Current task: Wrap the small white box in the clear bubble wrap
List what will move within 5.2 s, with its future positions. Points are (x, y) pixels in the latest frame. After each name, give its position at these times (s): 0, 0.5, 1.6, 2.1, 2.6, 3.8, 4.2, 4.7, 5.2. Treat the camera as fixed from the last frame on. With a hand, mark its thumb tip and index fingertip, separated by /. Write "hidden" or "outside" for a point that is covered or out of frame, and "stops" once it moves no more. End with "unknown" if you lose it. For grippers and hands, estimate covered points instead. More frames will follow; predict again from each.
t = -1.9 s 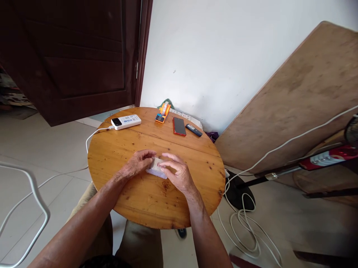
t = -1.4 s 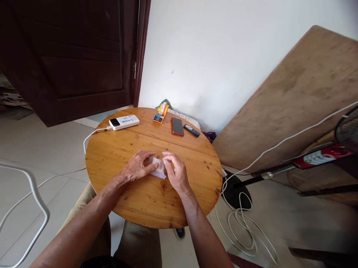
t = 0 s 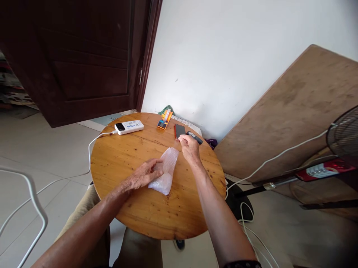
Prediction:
clear bubble wrap sheet: (164, 172) (163, 175) (166, 167) (165, 167) (162, 162) (163, 164) (158, 167) (157, 176) (157, 176)
small white box: (161, 181) (162, 182) (160, 178) (161, 174) stops
left hand: (163, 172)/(164, 161) (155, 175)/(165, 159) (161, 167)/(156, 156) (149, 162)/(149, 165) (145, 156)/(143, 152) (159, 161)/(159, 155) (164, 185)/(152, 195) (156, 182)/(154, 163) (157, 195)/(153, 165)
right hand: (181, 138)/(177, 138) (162, 160)/(167, 158) (180, 157)/(179, 160) (181, 157)/(181, 161) (182, 157)/(181, 156) (176, 164)/(174, 161) (176, 164)/(173, 162) (177, 164)/(173, 162) (179, 164)/(175, 164)

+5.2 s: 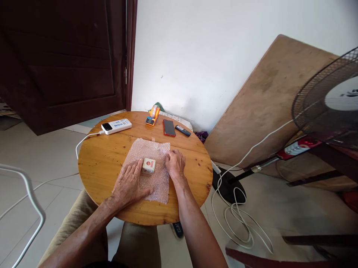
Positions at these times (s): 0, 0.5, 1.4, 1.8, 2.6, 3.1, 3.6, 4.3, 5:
small white box: (149, 165) (150, 164) (187, 167) (187, 167) (187, 167) (185, 166) (170, 155) (148, 151) (155, 163)
left hand: (149, 187)/(143, 159) (150, 188)/(145, 160) (152, 190)/(148, 165) (150, 185)/(148, 163) (149, 179)/(147, 161) (146, 175)/(148, 161) (144, 175)/(148, 161) (148, 182)/(148, 160) (136, 167)/(141, 155)
right hand: (169, 157)/(165, 157) (153, 173)/(148, 159) (154, 164)/(152, 155) (154, 157)/(153, 150) (160, 156)/(157, 151) (181, 168)/(185, 155) (167, 156)/(170, 148) (145, 151)/(150, 148) (156, 170)/(155, 159)

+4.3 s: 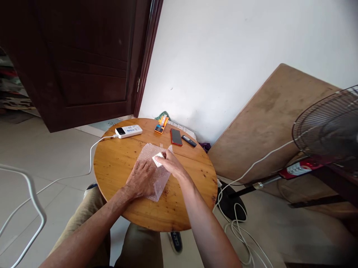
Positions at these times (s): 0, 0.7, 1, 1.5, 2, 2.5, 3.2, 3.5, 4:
small white box: (159, 159) (164, 171) (159, 168) stops
left hand: (155, 188)/(156, 166) (144, 173)/(149, 161) (145, 174)/(150, 162) (144, 173)/(149, 168) (143, 173)/(148, 168) (144, 172)/(148, 169) (148, 185)/(153, 172) (144, 185)/(147, 187) (144, 186)/(148, 188)
right hand: (155, 157)/(159, 155) (163, 177)/(163, 166) (159, 176)/(159, 161) (159, 176)/(160, 165) (159, 176)/(159, 165) (160, 176)/(163, 161) (164, 190)/(159, 192) (167, 176)/(164, 175) (160, 176)/(156, 163)

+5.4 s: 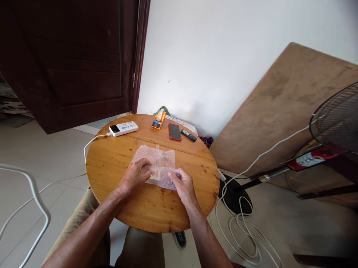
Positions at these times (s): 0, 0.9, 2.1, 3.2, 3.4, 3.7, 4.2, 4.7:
clear bubble wrap sheet: (155, 167) (153, 164) (159, 160) (160, 166) (159, 166) (159, 166) (161, 167) (161, 168)
left hand: (148, 171)/(151, 168) (134, 166)/(135, 162) (153, 173)/(153, 176) stops
right hand: (168, 172)/(173, 179) (152, 180)/(146, 174) (157, 180)/(151, 159) (166, 172)/(168, 163) (165, 171)/(167, 163) (163, 171)/(168, 162) (169, 176)/(170, 177) (164, 167)/(170, 174)

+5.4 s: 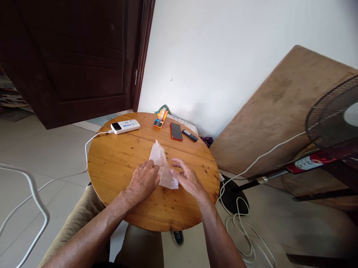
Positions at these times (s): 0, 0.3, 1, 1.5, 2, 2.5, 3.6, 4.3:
clear bubble wrap sheet: (163, 167) (163, 165) (163, 164) (159, 160) (156, 160) (157, 160) (157, 166) (157, 163)
left hand: (156, 172)/(155, 175) (156, 172)/(155, 174) (157, 171)/(156, 173) (157, 172)/(157, 172) (151, 176)/(158, 161) (160, 171)/(157, 160) (155, 176)/(159, 155) (156, 176)/(163, 168)
right hand: (171, 170)/(171, 160) (163, 177)/(160, 168) (164, 171)/(168, 170) (159, 162)/(163, 157) (165, 172)/(166, 158) (165, 177)/(163, 154) (162, 159)/(156, 149) (159, 151)/(161, 151)

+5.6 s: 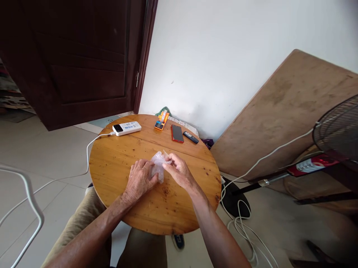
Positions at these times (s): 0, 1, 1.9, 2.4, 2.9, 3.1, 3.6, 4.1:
clear bubble wrap sheet: (159, 167) (157, 176) stops
left hand: (154, 173)/(154, 165) (150, 179)/(154, 174) (157, 169)/(153, 171) (155, 176)/(159, 165) (156, 175)/(155, 155) (156, 174)/(156, 155) stops
right hand: (163, 164)/(166, 164) (164, 184)/(157, 185) (159, 174)/(163, 160) (158, 175)/(165, 156) (163, 163)/(164, 155) (160, 160)/(162, 153) (163, 160)/(164, 154) (162, 161)/(161, 154)

